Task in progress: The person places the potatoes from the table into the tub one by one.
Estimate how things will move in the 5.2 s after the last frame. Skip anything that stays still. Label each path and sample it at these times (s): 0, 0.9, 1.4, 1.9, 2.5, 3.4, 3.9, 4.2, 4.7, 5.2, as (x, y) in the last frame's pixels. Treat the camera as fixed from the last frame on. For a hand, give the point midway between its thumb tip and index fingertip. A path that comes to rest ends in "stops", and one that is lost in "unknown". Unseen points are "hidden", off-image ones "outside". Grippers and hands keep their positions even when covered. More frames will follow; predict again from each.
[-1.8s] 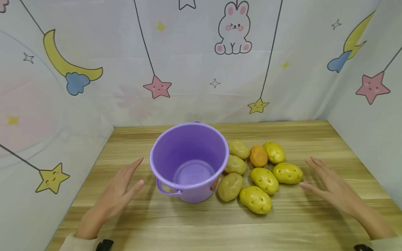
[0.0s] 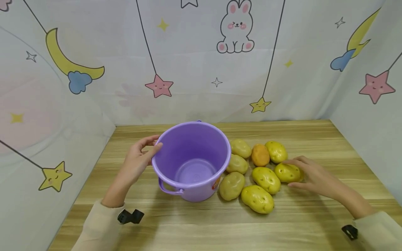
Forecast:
yellow potato: (289, 173) (288, 173) (290, 174) (292, 173) (295, 170) (286, 158) (279, 150) (272, 147) (261, 139) (249, 136)
right hand: (280, 173) (277, 173) (278, 173) (281, 172) (283, 170) (275, 158) (268, 150) (261, 148) (251, 140) (239, 137)

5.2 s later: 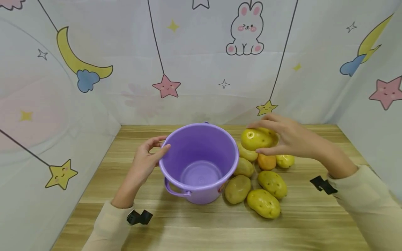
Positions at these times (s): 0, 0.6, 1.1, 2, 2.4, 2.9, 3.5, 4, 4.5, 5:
yellow potato: (259, 139) (239, 140) (225, 144) (192, 181) stops
right hand: (248, 140) (228, 141) (214, 146) (209, 150) (213, 148) (225, 142) (244, 140) (254, 142) (263, 144) (269, 147)

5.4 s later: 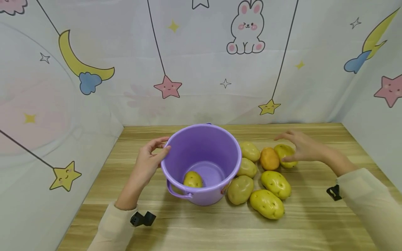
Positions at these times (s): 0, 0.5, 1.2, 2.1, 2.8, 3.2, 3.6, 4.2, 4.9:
yellow potato: (286, 155) (286, 155) (285, 156) (284, 155) (289, 158) (290, 157) (293, 154) (294, 144) (282, 137)
right hand: (272, 150) (273, 154) (272, 157) (273, 157) (277, 158) (279, 158) (283, 155) (282, 145) (269, 139)

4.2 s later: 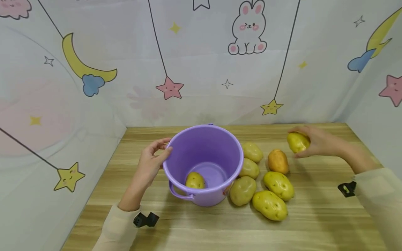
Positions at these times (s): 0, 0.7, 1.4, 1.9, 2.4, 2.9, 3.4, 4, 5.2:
yellow potato: (298, 143) (287, 136) (268, 127) (250, 128) (229, 137) (220, 143) (219, 144) (218, 173) (218, 173)
right hand: (285, 144) (273, 138) (255, 130) (236, 131) (218, 141) (209, 147) (209, 149) (209, 144) (245, 134)

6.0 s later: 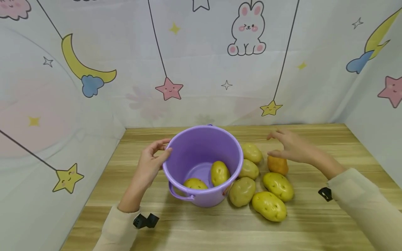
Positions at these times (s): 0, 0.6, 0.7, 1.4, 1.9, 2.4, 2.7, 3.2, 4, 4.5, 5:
orange-brown potato: (278, 164) (278, 164) (278, 164) (278, 162) (280, 161) (284, 159) (285, 156) (288, 150) (282, 137) (274, 132) (266, 130)
right hand: (263, 147) (265, 154) (265, 155) (266, 157) (268, 156) (273, 152) (274, 151) (276, 145) (269, 133) (261, 126) (252, 125)

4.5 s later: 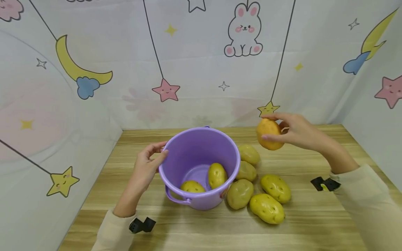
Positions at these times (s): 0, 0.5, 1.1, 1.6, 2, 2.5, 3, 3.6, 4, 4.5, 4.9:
orange-brown potato: (270, 135) (262, 133) (238, 139) (217, 148) (212, 148) (189, 172) stops
right hand: (258, 128) (249, 127) (225, 132) (205, 142) (201, 141) (205, 144) (211, 142) (223, 138) (233, 137) (248, 137) (254, 141)

